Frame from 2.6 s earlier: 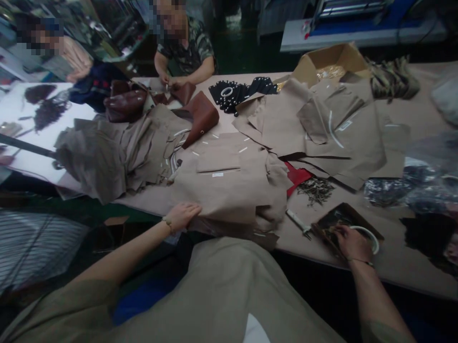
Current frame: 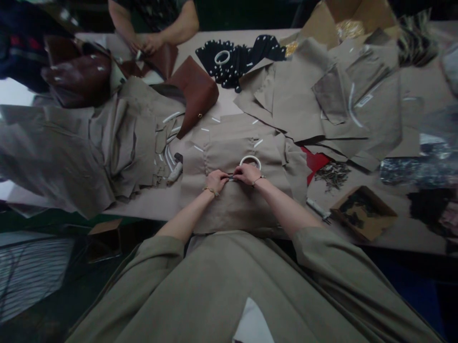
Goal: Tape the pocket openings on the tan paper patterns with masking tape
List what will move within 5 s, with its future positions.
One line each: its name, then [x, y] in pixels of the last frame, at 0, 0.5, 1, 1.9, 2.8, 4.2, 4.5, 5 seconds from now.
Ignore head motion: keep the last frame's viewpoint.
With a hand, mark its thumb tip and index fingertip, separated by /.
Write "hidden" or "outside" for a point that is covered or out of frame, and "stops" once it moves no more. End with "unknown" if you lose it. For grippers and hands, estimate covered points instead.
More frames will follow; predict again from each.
white masking tape roll: [250, 166] [249, 165] [251, 184] [289, 171] hidden [263, 141] [430, 47] [377, 222]
tan pattern panel with pocket: [229, 171] [230, 172] [232, 170] [233, 171] [238, 171] [241, 180] [311, 111] [334, 94]
tan pattern panel with pocket: hidden hidden hidden hidden hidden [237, 131] [237, 131] [241, 155]
left hand: [228, 179]/[229, 177] [228, 177]/[226, 174] [241, 185]/[242, 179] [230, 180]/[231, 177] [209, 175]/[203, 175] [236, 212]/[242, 211] [234, 207]/[237, 196] [234, 193]/[236, 193]
right hand: [234, 177]/[234, 175] [231, 177]/[234, 175] [243, 190]/[244, 169] [281, 168]/[284, 160] [292, 144]/[293, 146] [260, 150]/[260, 148] [371, 66]/[376, 84] [343, 213]/[350, 209]

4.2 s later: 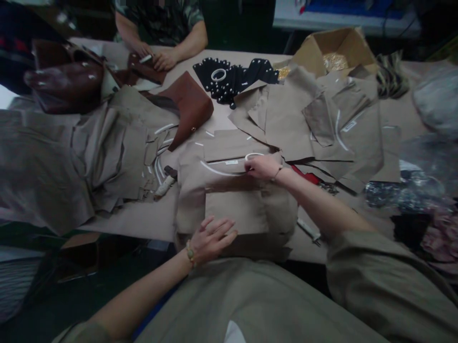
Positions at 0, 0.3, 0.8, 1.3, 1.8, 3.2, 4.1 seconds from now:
white masking tape roll: [255, 160] [407, 89] [364, 245] [357, 242] [350, 239] [239, 171] [238, 169]
tan pattern panel with pocket: [233, 195] [302, 131] [322, 115] stops
tan pattern panel with pocket: [229, 148] [229, 148] [233, 173] [227, 193] [233, 183] [224, 184] [225, 187]
left hand: [224, 236]/[231, 234] [223, 227]/[227, 215] [224, 213]/[225, 212] [221, 204]/[215, 202] [231, 179]/[220, 181] [222, 189]/[224, 185] [225, 190]/[225, 187]
right hand: [252, 169]/[252, 166] [356, 100]/[361, 115] [331, 234]/[338, 230] unknown

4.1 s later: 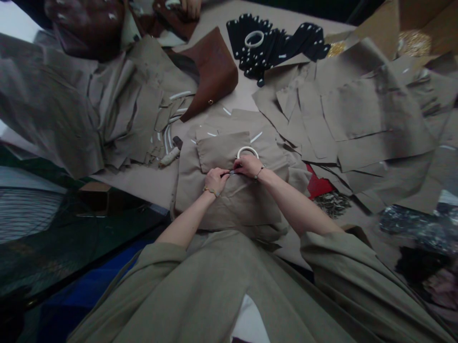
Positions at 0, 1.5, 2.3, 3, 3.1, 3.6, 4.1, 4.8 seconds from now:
white masking tape roll: [248, 156] [250, 193] [265, 174] [315, 134] [335, 157] [400, 234] [371, 266] [413, 296]
tan pattern panel with pocket: [229, 171] [231, 170] [234, 167] [241, 164] [283, 144] [347, 133] stops
tan pattern panel with pocket: hidden hidden hidden hidden [232, 208] [241, 189] [244, 197] [240, 195]
left hand: [228, 174]/[229, 172] [241, 196]/[242, 198] [232, 182]/[234, 184] [223, 171]/[213, 169] [209, 177]/[202, 175] [239, 186]/[235, 167] [199, 236]/[206, 226] [248, 192]/[240, 187]
right hand: [234, 171]/[233, 169] [244, 199]/[246, 177] [272, 164]/[266, 160] [303, 131]/[305, 135] [374, 98]/[374, 115] [383, 222]/[393, 219] [342, 250]/[345, 241] [426, 303]/outside

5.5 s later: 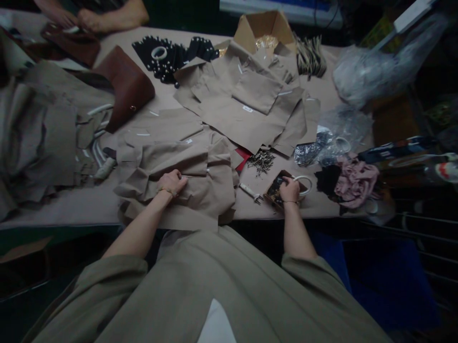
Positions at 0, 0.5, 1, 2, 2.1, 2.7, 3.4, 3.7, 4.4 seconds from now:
white masking tape roll: [302, 186] [293, 179] [197, 179] [200, 164] [200, 164] [200, 163] [194, 172] [184, 191] hidden
tan pattern panel with pocket: [179, 178] [180, 184] [174, 175] [177, 178] [178, 179] [175, 178] [171, 174] stops
left hand: [185, 179]/[180, 180] [184, 181]/[179, 175] [184, 191]/[188, 187] [177, 177]/[181, 175] [178, 177]/[182, 175] [176, 176]/[179, 179] [177, 180]/[182, 168] [173, 191]/[175, 193] [175, 192]/[178, 195]
right hand: [283, 181]/[282, 178] [275, 176]/[275, 174] [185, 187]/[185, 183] [184, 175]/[184, 175] [183, 175]/[184, 175] [181, 175]/[184, 174] [186, 185]/[179, 181] [178, 201]/[175, 184] [176, 186]/[178, 192]

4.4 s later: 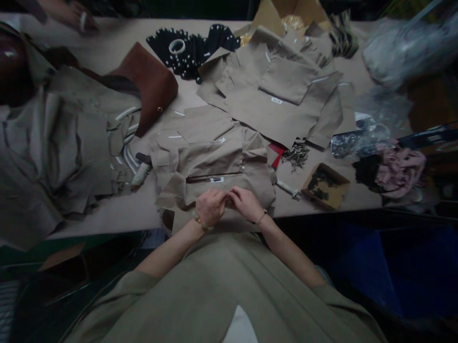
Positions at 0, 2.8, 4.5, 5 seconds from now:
tan pattern panel with pocket: hidden [219, 183] [210, 175] [211, 174]
left hand: [227, 198]/[229, 200] [208, 153]/[203, 150] [210, 189]/[205, 185] [228, 200]/[234, 197]

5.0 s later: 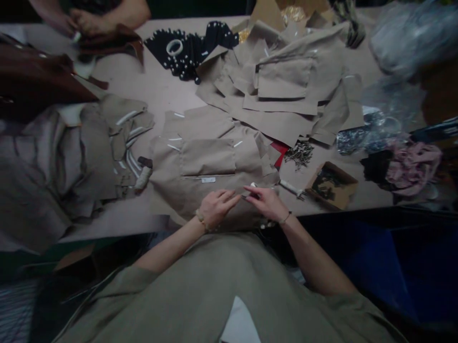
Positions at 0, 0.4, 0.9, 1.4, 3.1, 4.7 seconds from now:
white masking tape roll: [254, 188] [230, 165] [228, 164] [227, 164] [226, 164] hidden
left hand: [229, 202]/[235, 199] [205, 181]/[207, 178] stops
right hand: [251, 195]/[247, 186] [217, 178]/[215, 175] [211, 177]/[211, 176] stops

